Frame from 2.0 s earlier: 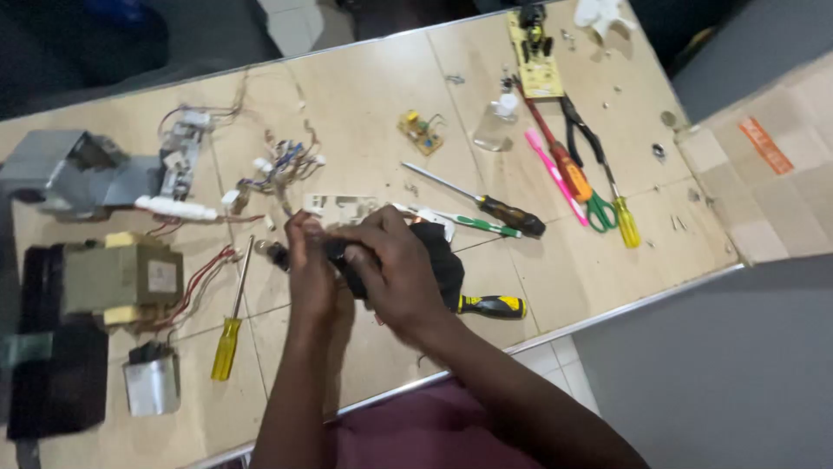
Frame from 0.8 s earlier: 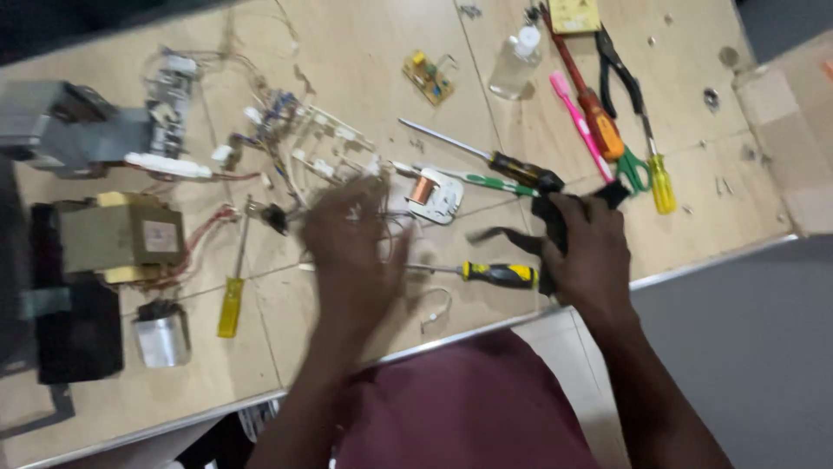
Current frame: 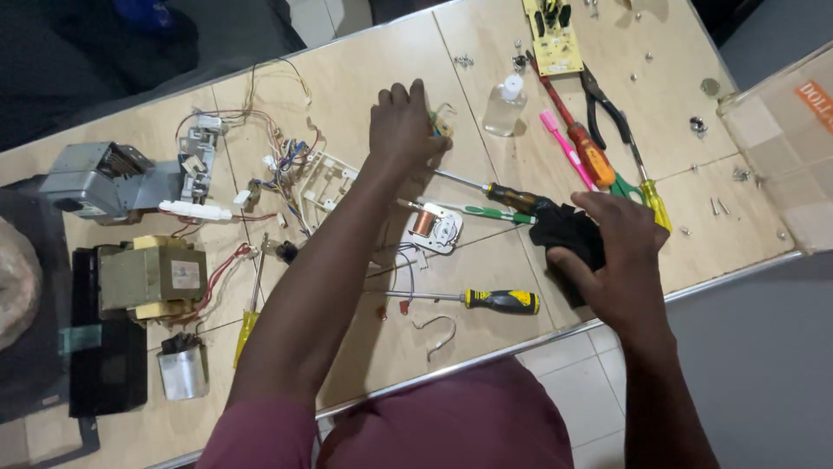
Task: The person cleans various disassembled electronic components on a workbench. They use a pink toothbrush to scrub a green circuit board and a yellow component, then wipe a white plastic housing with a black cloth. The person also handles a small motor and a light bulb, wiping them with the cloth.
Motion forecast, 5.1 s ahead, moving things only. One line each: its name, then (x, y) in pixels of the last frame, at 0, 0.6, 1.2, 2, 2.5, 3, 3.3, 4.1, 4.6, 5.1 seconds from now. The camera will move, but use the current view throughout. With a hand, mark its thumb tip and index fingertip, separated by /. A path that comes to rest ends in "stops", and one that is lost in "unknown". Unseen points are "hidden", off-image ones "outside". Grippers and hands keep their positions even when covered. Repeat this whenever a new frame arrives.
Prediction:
small green and tan circuit board: (439, 128) (334, 209) (330, 297) (346, 298) (325, 303) (291, 297) (310, 287) (304, 299) (362, 310) (309, 269)
pink toothbrush: (568, 150) (568, 150) (568, 150) (550, 144) (617, 144) (344, 282) (325, 314) (375, 258) (382, 254) (369, 238)
black cloth: (568, 241) (554, 265) stops
left hand: (448, 143)/(416, 85) (280, 209)/(360, 150) (316, 312)/(319, 245) (333, 303)/(331, 247) (296, 321)/(349, 242) (260, 292)/(320, 246) (273, 292)/(337, 243) (256, 299)/(319, 229) (363, 326)/(390, 250) (302, 296)/(319, 222)
right hand: (553, 251)/(575, 200) (387, 257)/(399, 174) (340, 348)/(356, 289) (556, 165)/(561, 157) (580, 135)/(608, 125) (398, 294)/(387, 275) (380, 330)/(370, 325) (391, 288)/(384, 263) (379, 288)/(380, 295) (363, 283)/(384, 233)

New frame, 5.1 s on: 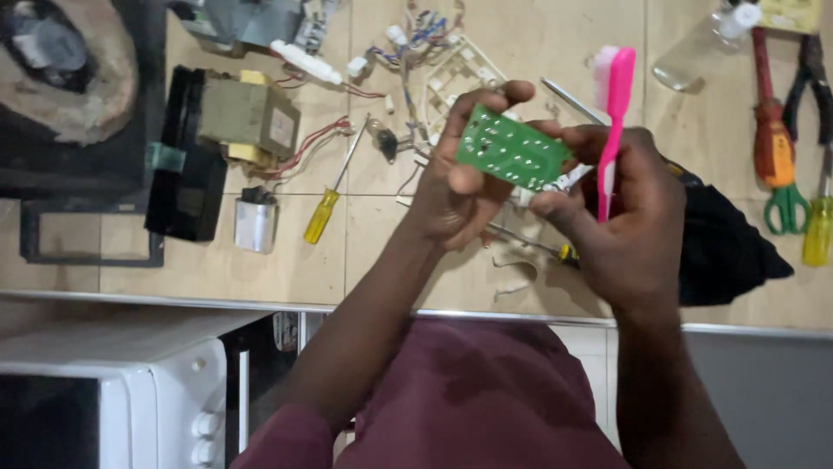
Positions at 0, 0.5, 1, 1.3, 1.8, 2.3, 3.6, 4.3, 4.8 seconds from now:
small green and tan circuit board: (513, 150) (537, 132) (557, 61) (521, 91) (534, 102) (475, 98) (529, 130) (534, 157) (531, 165)
pink toothbrush: (612, 134) (640, 134) (496, 103) (573, 78) (522, 131) (618, 122) (627, 162) (615, 111) (620, 117)
left hand: (463, 183)/(501, 107) (504, 168)/(523, 84) (523, 46)/outside (485, 123)/(503, 15) (526, 156)/(520, 32) (455, 156)/(447, 48) (471, 167)/(515, 91) (504, 145)/(546, 145) (501, 146)/(539, 153)
right hand: (526, 193)/(571, 144) (554, 193)/(637, 99) (551, 179)/(542, 141) (585, 151)/(580, 122) (544, 206)/(548, 195) (603, 190)/(619, 184) (564, 170)/(559, 180) (642, 139)/(622, 130) (641, 145)/(622, 143)

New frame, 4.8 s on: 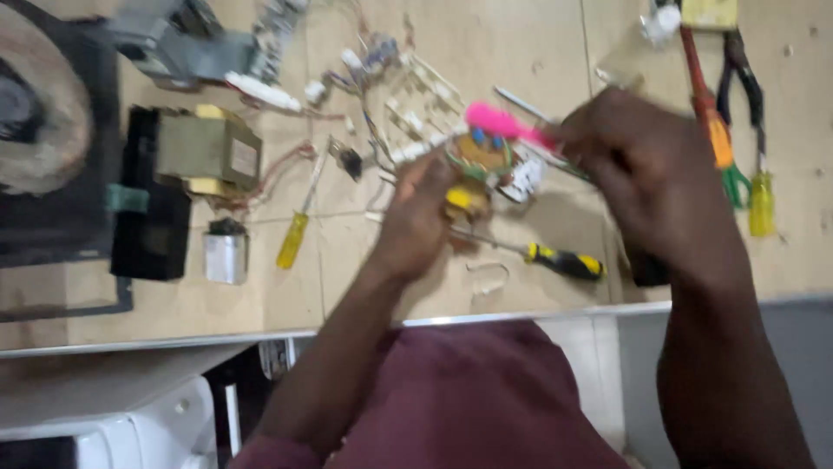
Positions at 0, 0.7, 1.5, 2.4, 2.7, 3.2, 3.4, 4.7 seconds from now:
small green and tan circuit board: (476, 169) (458, 168) (428, 138) (404, 126) (418, 128) (438, 167) (415, 153) (465, 158)
pink toothbrush: (518, 130) (503, 120) (457, 163) (481, 163) (502, 143) (521, 135) (497, 119) (551, 124)
left hand: (445, 155)/(484, 157) (426, 161)/(440, 163) (402, 137)/(422, 132) (379, 124)/(406, 130) (404, 141)/(410, 131) (469, 217)/(448, 122) (453, 188)/(425, 108) (490, 210)/(455, 121)
right hand: (571, 142)/(554, 142) (525, 165)/(513, 160) (485, 208)/(481, 199) (516, 189)/(503, 178) (489, 190)/(494, 161) (491, 162)/(490, 175) (516, 161)/(520, 111) (514, 153)/(509, 162)

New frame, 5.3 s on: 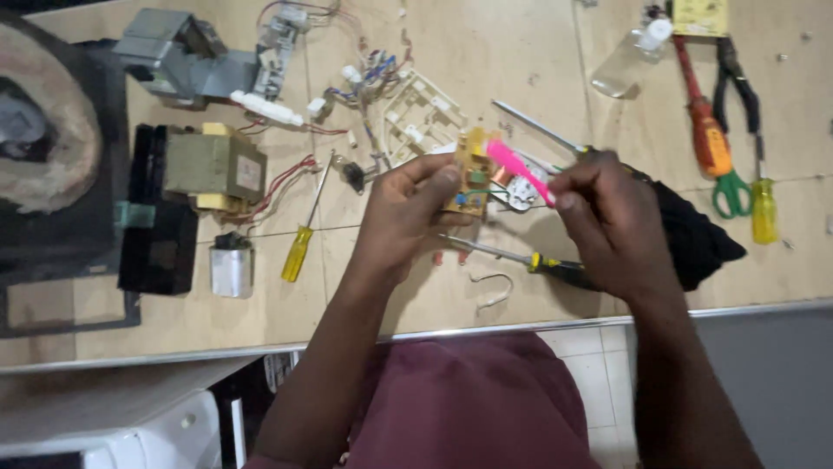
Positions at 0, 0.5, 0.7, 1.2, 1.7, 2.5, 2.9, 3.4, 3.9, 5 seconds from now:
small green and tan circuit board: (470, 173) (449, 165) (463, 167) (452, 158) (454, 169) (429, 143) (419, 129) (422, 125) (447, 132) (435, 156)
pink toothbrush: (527, 176) (539, 177) (521, 170) (504, 167) (485, 149) (465, 178) (453, 162) (468, 171) (496, 189) (549, 136)
left hand: (453, 173)/(463, 164) (431, 172)/(439, 163) (447, 172)/(452, 157) (434, 164)/(436, 143) (434, 164)/(441, 155) (416, 155)/(415, 152) (403, 139)/(398, 141) (410, 135)/(400, 139) (430, 144)/(423, 141) (423, 157)/(413, 157)
right hand: (564, 191)/(561, 189) (575, 188)/(579, 182) (550, 179)/(559, 179) (539, 178)/(547, 171) (512, 182)/(497, 160) (489, 204)/(483, 190) (479, 192)/(472, 180) (493, 203)/(489, 192) (535, 213)/(524, 201) (576, 147)/(567, 134)

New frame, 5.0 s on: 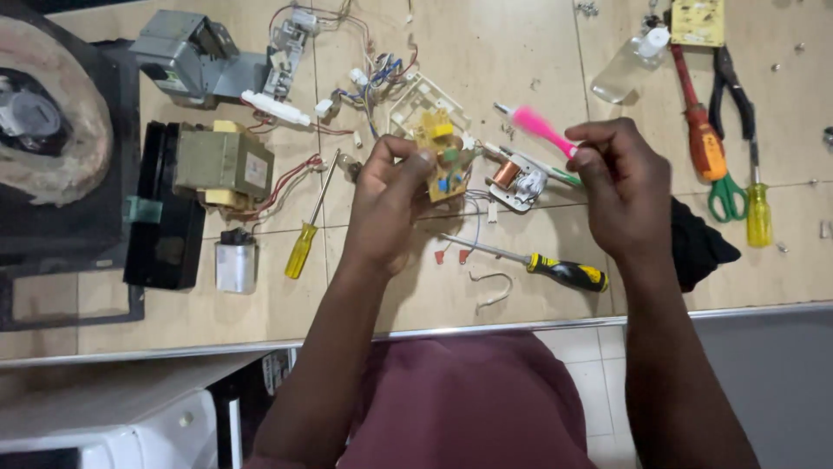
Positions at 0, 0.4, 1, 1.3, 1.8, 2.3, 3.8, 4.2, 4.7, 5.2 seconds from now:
small green and tan circuit board: (444, 154) (450, 161) (429, 145) (431, 147) (444, 165) (440, 165) (408, 170) (411, 170) (420, 183) (440, 202)
pink toothbrush: (553, 137) (523, 155) (465, 177) (475, 181) (570, 158) (499, 196) (486, 198) (507, 190) (501, 191) (476, 197)
left hand: (433, 154)/(422, 154) (449, 181)/(427, 154) (446, 173)/(409, 138) (454, 188)/(408, 162) (461, 200)/(422, 149) (458, 203)/(425, 130) (414, 187)/(389, 158) (415, 187)/(389, 159) (427, 196)/(411, 164) (418, 195)/(442, 153)
right hand: (579, 148)/(570, 135) (552, 158)/(551, 157) (497, 208)/(490, 202) (502, 212)/(500, 203) (590, 195)/(592, 190) (532, 216)/(542, 216) (514, 234)/(505, 215) (526, 215)/(534, 202) (521, 208)/(530, 193) (505, 213)/(507, 210)

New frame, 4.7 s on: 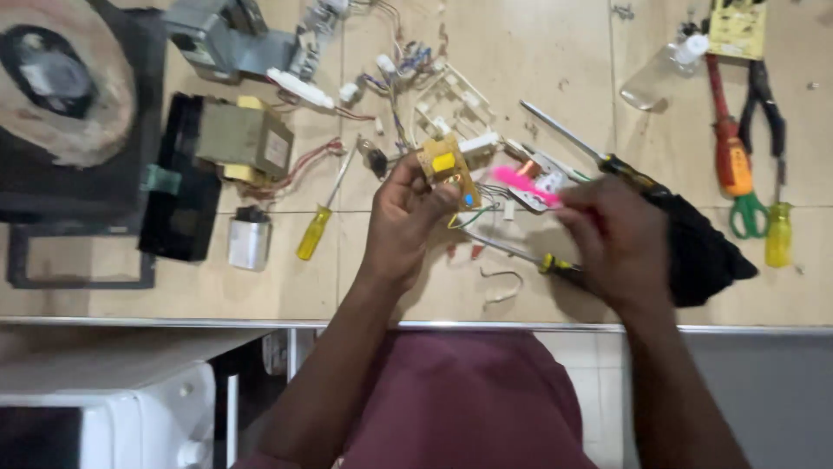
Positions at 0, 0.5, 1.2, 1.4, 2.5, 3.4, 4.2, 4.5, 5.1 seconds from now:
small green and tan circuit board: (450, 173) (469, 194) (498, 181) (496, 190) (499, 208) (454, 191) (467, 167) (501, 193) (494, 198)
pink toothbrush: (531, 189) (507, 192) (503, 233) (550, 201) (562, 165) (531, 171) (532, 170) (571, 166) (558, 159)
left hand: (456, 187)/(442, 153) (449, 185)/(475, 145) (511, 200)/(497, 159) (515, 221)/(492, 164) (507, 240)/(507, 180) (450, 170)/(468, 163) (450, 157)/(441, 160) (538, 227)/(515, 147) (511, 223)/(521, 166)
right hand: (551, 207)/(561, 193) (535, 211)/(537, 208) (500, 223)/(513, 220) (585, 220)/(556, 209) (592, 177)/(597, 190) (556, 182)/(564, 178) (502, 204)/(521, 167) (528, 188)/(538, 179) (593, 172)/(581, 185)

